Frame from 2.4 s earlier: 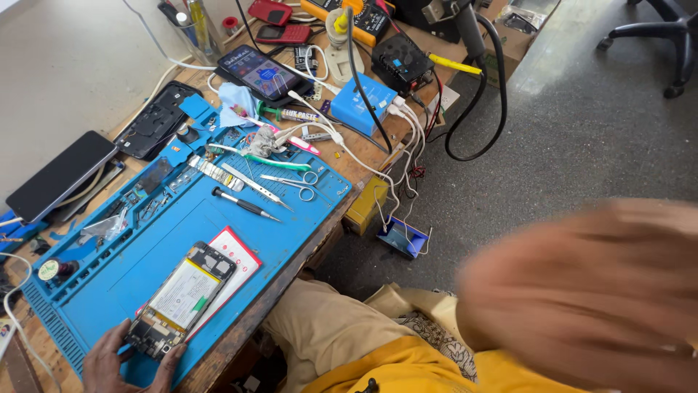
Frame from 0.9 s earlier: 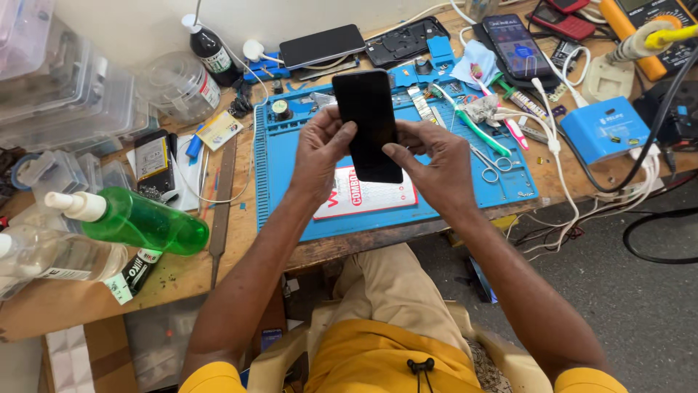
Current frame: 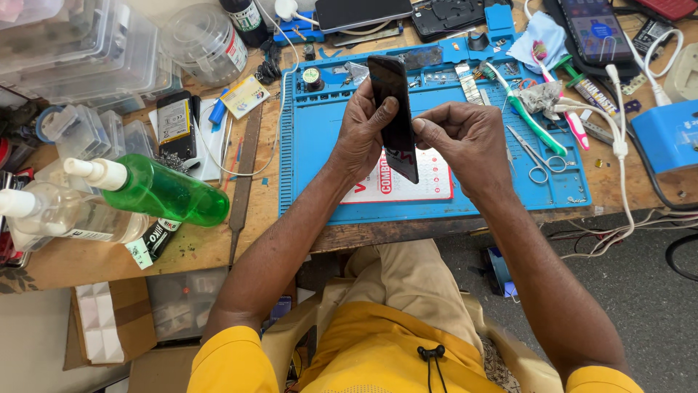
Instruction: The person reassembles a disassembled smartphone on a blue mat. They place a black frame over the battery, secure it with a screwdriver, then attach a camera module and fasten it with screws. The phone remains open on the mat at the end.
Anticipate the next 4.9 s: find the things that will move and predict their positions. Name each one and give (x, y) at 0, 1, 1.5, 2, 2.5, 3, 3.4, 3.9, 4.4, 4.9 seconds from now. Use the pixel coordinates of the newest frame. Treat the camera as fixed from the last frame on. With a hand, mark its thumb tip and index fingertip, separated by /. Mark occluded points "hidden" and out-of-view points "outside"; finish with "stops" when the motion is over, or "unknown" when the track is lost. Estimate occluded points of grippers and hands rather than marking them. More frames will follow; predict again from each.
smartphone with exposed battery: (394, 118) (399, 124) (404, 114) (405, 116) (404, 116) (401, 115) (410, 106) (389, 176) stops
left hand: (392, 102)/(398, 81) (400, 111)/(405, 85) (378, 89)/(399, 77) (378, 91)/(401, 84) (379, 92)/(400, 83) (363, 68)/(385, 91) (365, 82)/(414, 73) (351, 182)/(349, 150) (373, 223)/(369, 170) (350, 211)/(336, 156)
right hand: (415, 125)/(415, 124) (421, 132)/(421, 130) (422, 135)/(420, 115) (421, 136)/(421, 117) (422, 136)/(419, 117) (422, 132)/(418, 112) (437, 118)/(435, 98) (419, 203)/(396, 185) (399, 224)/(398, 174) (429, 48)/(419, 41)

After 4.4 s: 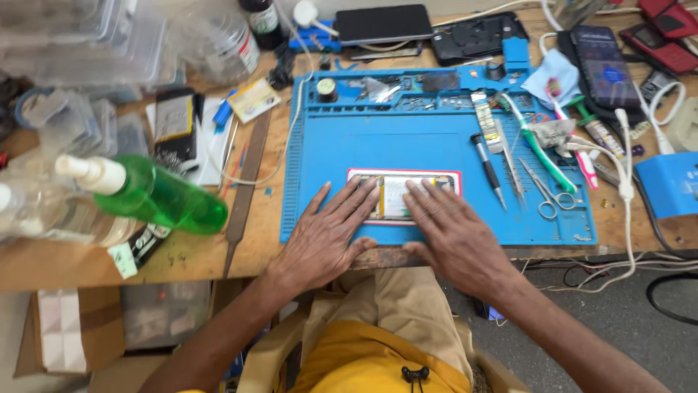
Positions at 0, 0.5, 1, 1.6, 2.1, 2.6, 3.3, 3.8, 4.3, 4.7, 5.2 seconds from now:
black plastic motherboard cover frame: hidden hidden hidden hidden (377, 52) (375, 52) (377, 51) (367, 21) (378, 64) (394, 158) (373, 188)
dark smartphone with silver edge: (383, 24) (383, 24) (383, 24) (383, 24) (375, 16) (374, 13) (376, 15) (388, 23) (383, 23) hidden hidden
left hand: (377, 243)/(377, 188) (357, 231)/(347, 172) (338, 215)/(326, 172) (360, 154)/(361, 117) (360, 47)/(362, 49) (371, 66)/(355, 57) (377, 54)/(347, 61) (357, 8)/(346, 37) (357, 75)/(368, 98) (338, 162)/(344, 146) (354, 201)/(356, 165)
right hand: (403, 246)/(407, 195) (445, 71)/(436, 63) (438, 43)/(439, 39) (426, 62)/(420, 32) (391, 42)/(378, 3) (393, 32)/(380, 0) (389, 37)/outside (388, 49)/(378, 10) (403, 60)/(398, 36) (411, 154)/(404, 141) (386, 176)/(380, 162)

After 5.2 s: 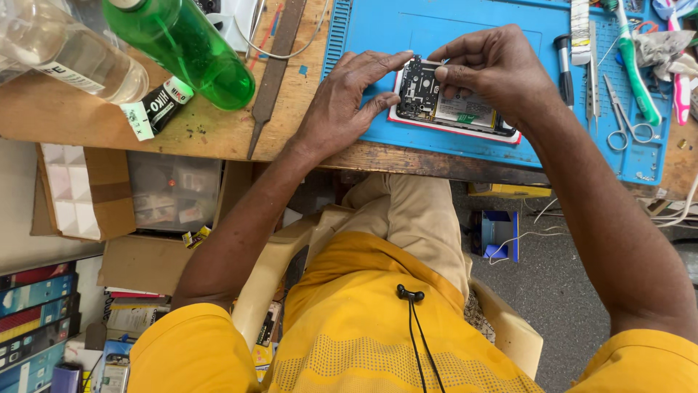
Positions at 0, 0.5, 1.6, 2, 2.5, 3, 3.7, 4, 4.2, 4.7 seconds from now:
black and silver precision screwdriver: (565, 74) (565, 74) (565, 74) (565, 74) (565, 74) (565, 74) (565, 74) (573, 63) (557, 77) outside
left hand: (397, 99)/(411, 52) (400, 110)/(414, 54) (398, 107)/(411, 63) (398, 105)/(408, 61) (400, 111)/(406, 65) (397, 120)/(406, 71) (389, 152)/(415, 112) (388, 150)/(412, 121) (388, 155)/(412, 109) (397, 166)/(415, 112)
right hand: (438, 75)/(433, 59) (431, 81)/(426, 66) (427, 104)/(429, 68) (425, 107)/(428, 69) (435, 112)/(437, 78) (427, 132)/(427, 97) (427, 150)/(423, 112) (562, 69)/(566, 55) (545, 90)/(565, 78) outside

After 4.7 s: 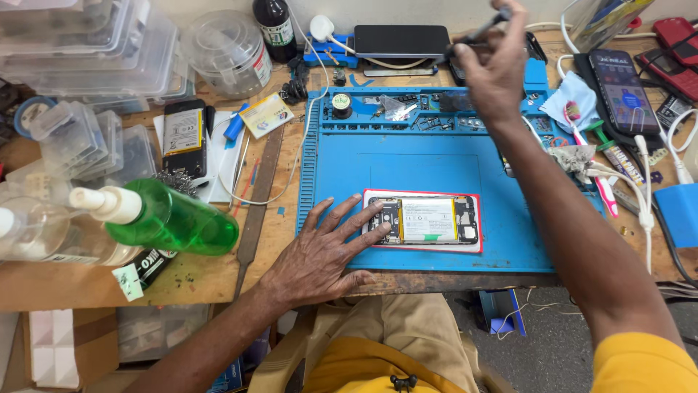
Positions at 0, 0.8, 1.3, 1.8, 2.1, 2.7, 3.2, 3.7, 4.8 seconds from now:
black and silver precision screwdriver: (478, 35) (448, 49) (457, 200) (448, 208) (458, 208) (461, 197) (454, 199) (456, 201) (462, 205)
left hand: (376, 280)/(384, 227) (369, 280)/(379, 225) (378, 274)/(383, 226) (367, 234)/(376, 232) (386, 230)/(393, 210) (386, 230)/(391, 208) (387, 232)/(392, 209) (389, 232)/(392, 210) (407, 229)/(394, 224)
right hand: (465, 47)/(493, 8) (443, 54)/(457, 42) (453, 206)/(490, 170) (438, 214)/(475, 184) (451, 214)/(491, 185) (454, 203)/(500, 169) (444, 204)/(483, 177) (447, 205)/(484, 180) (449, 210)/(496, 187)

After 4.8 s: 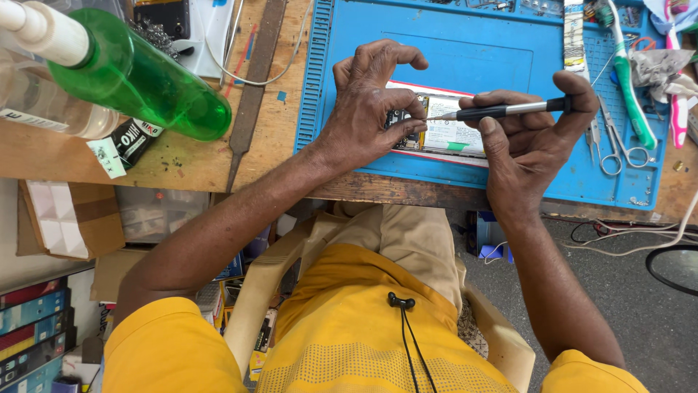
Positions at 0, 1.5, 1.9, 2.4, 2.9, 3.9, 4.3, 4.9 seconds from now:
black and silver precision screwdriver: (502, 110) (493, 112) (488, 113) (445, 95) (457, 88) (439, 86) (440, 82) (526, 74)
left hand: (427, 137)/(413, 129) (401, 139)/(408, 121) (394, 142)/(408, 125) (399, 145)/(409, 124) (399, 150)/(407, 124) (400, 153)/(407, 124) (399, 153)/(408, 124) (400, 151)/(411, 97)
right hand: (482, 118)/(552, 89) (478, 116)/(549, 87) (471, 119)/(540, 88) (433, 113)/(447, 57) (422, 92)/(444, 41) (429, 92)/(455, 34) (423, 102)/(440, 45) (510, 62)/(548, 7)

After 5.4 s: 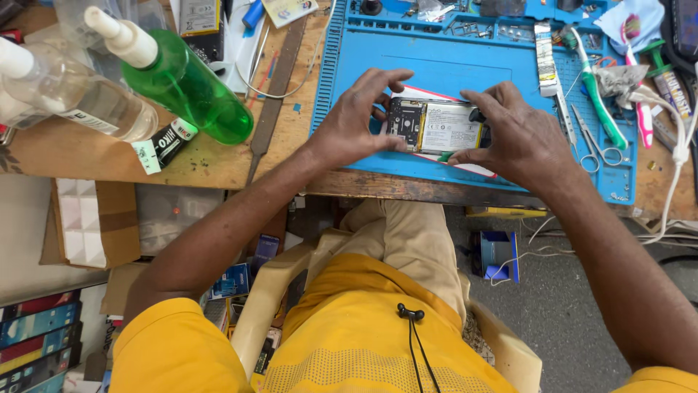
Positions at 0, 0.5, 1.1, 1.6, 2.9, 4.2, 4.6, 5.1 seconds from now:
smartphone with exposed battery: (441, 127) (456, 134) (453, 154) (460, 174) (449, 153) (448, 178) (455, 173) (458, 173)
black plastic motherboard cover frame: (405, 123) (422, 118) (453, 115) (458, 136) (415, 135) (410, 166) (417, 162) (418, 162)
black and silver precision screwdriver: (478, 115) (493, 88) (505, 105) (517, 113) (674, 61) (599, 45) (562, 70) (559, 71)
left hand: (403, 143)/(407, 78) (422, 99)/(423, 75) (434, 104)/(438, 107) (431, 118)/(446, 120) (401, 176)/(409, 132) (395, 187)/(400, 164) (398, 190)/(406, 164) (400, 191)/(399, 171)
right hand: (454, 171)/(467, 97) (459, 114)/(473, 75) (465, 114)/(466, 119) (480, 109)/(476, 120) outside/(672, 34) (569, 52)/(591, 38) (541, 76)/(559, 73) (542, 81)/(554, 75)

